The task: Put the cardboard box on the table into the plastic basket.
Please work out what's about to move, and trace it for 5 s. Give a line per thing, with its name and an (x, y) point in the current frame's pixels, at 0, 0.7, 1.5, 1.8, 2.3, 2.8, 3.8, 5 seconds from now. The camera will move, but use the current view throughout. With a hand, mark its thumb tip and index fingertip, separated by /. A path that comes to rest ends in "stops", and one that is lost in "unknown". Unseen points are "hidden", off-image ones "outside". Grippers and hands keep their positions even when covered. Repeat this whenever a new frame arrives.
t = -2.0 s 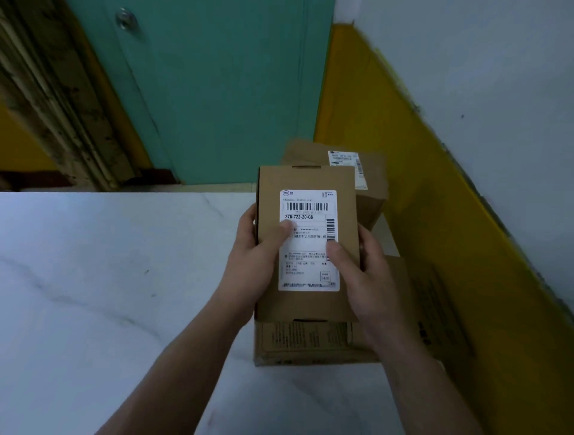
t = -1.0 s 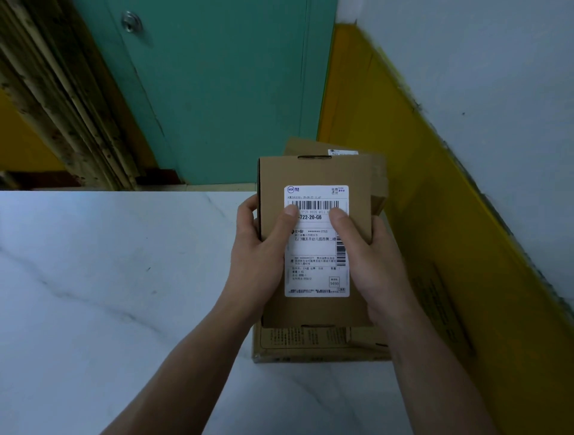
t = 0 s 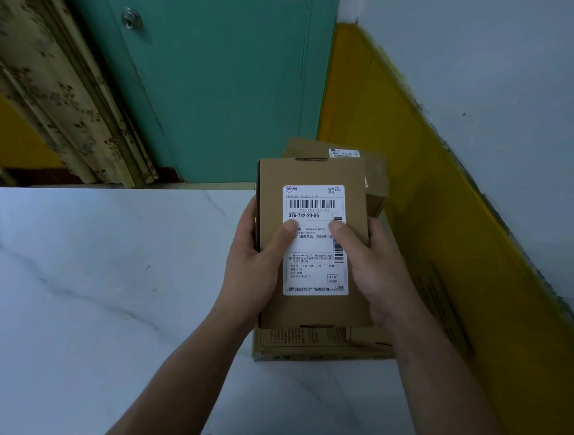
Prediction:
small brown cardboard box with shipping label: (313, 243) (313, 241) (309, 234) (299, 230) (282, 236) (247, 244) (241, 329) outside
left hand: (291, 222)/(270, 189) (290, 233)/(263, 190) (287, 239)/(260, 194) (277, 238)/(249, 195) (262, 261)/(236, 210) (221, 265)/(196, 224) (199, 368)/(179, 300) outside
right hand: (330, 222)/(335, 213) (328, 225)/(331, 215) (323, 230)/(328, 203) (310, 240)/(324, 197) (299, 248)/(315, 203) (261, 258)/(291, 223) (266, 370)/(271, 308) outside

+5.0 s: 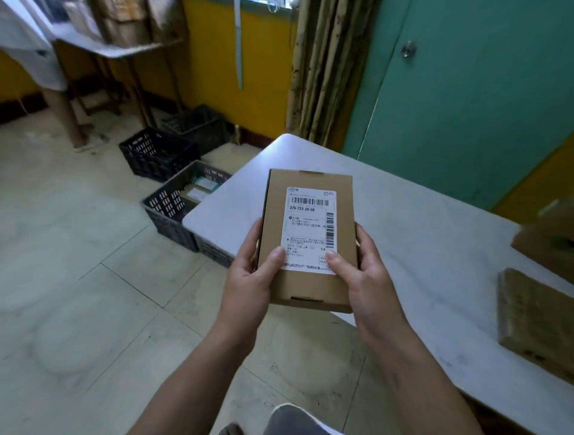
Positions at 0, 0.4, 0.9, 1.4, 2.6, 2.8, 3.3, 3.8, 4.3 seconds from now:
small brown cardboard box with shipping label: (309, 239) (203, 198) (160, 147) (120, 117) (171, 130) (173, 140) (192, 173) (202, 181) (202, 180)
left hand: (281, 250)/(266, 215) (172, 205)/(155, 178) (139, 144)/(125, 128) (97, 119)/(101, 129) (148, 128)/(150, 135) (152, 143)/(156, 148) (176, 175)/(178, 178) (189, 182)/(190, 185) (188, 179)/(191, 181)
right hand: (327, 251)/(339, 218) (215, 203)/(222, 175) (170, 148)/(181, 132) (122, 118)/(145, 110) (179, 135)/(187, 136) (178, 146)/(187, 148) (197, 179)/(203, 181) (207, 188)/(213, 190) (203, 188)/(213, 189)

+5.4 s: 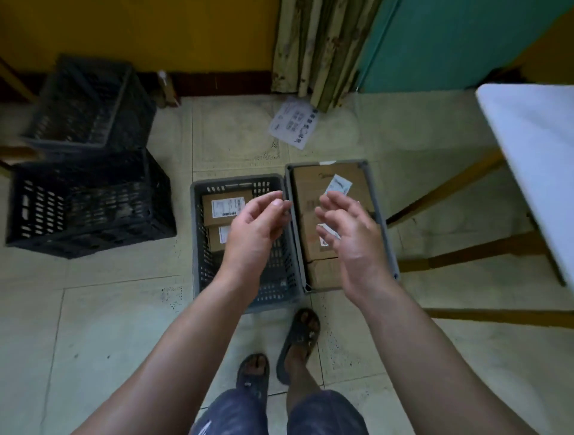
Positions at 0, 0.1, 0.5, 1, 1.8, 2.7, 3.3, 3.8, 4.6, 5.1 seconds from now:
left hand: (278, 201)/(285, 192) (304, 208)/(311, 195) outside outside outside outside outside outside outside outside
right hand: (325, 212)/(324, 192) (357, 217)/(357, 195) outside outside outside outside outside outside outside outside

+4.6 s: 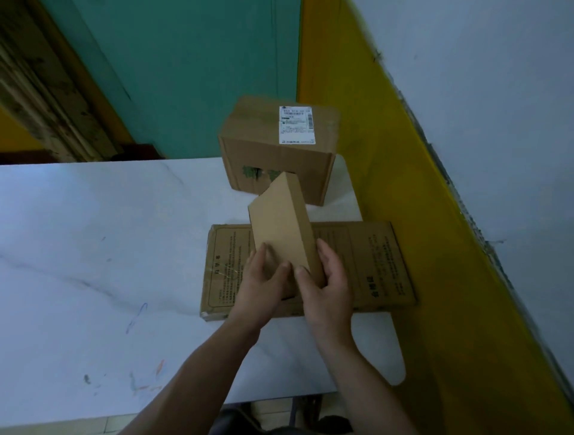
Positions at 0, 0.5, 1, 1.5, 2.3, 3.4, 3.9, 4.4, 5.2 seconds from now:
small brown cardboard box with shipping label: (285, 231) (252, 231) (251, 239) (243, 242) (255, 235) (197, 253) (185, 264) (189, 292) (77, 343)
left hand: (287, 258)/(271, 235) (254, 244)/(264, 242) (217, 247)/(236, 243) (211, 209)/(211, 199) (223, 212)/(215, 188) (159, 255)/(136, 215) (136, 264)/(119, 226) (143, 330)/(118, 261) outside
right hand: (296, 266)/(317, 236) (246, 280)/(253, 246) (277, 236)/(292, 219) (255, 243)/(270, 214) (262, 200)/(270, 206) (193, 242)/(204, 231) (177, 281)/(193, 244) (199, 321)/(197, 272) (73, 328)/(83, 305)

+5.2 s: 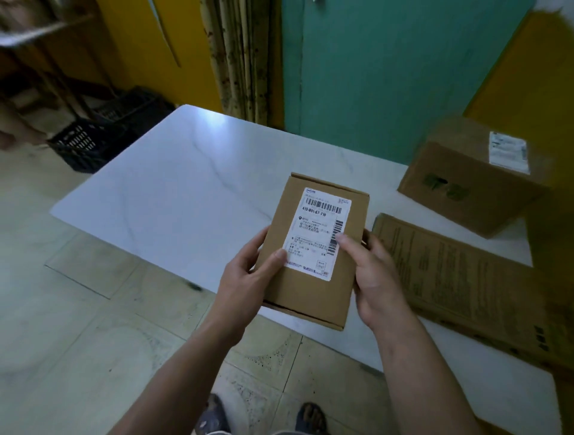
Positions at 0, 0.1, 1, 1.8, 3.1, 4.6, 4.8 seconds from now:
small brown cardboard box with shipping label: (314, 249) (282, 248) (52, 229) outside (67, 141) (129, 185) (129, 185)
left hand: (283, 251)/(276, 224) (245, 249)/(237, 224) outside outside (36, 140)/(41, 138) (108, 181)/(111, 180) (104, 173)/(109, 171)
right hand: (334, 236)/(336, 224) (302, 230)/(306, 221) (64, 203)/(94, 191) (11, 140)/(26, 133) (74, 140)/(88, 139) (127, 186)/(138, 184) (121, 177)/(130, 176)

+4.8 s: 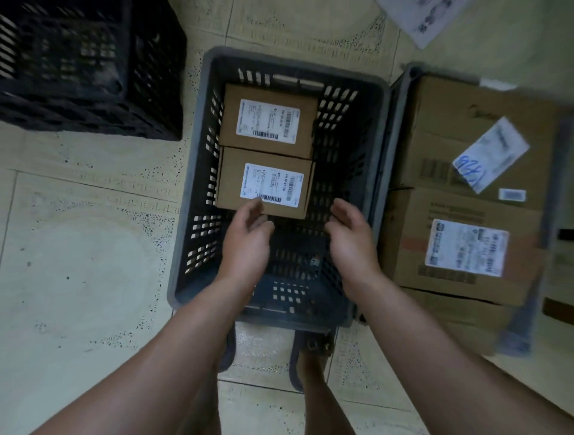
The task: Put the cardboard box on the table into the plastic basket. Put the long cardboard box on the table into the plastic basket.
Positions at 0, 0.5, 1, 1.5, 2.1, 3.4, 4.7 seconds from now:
right hand: (330, 222)/(335, 198) outside unknown

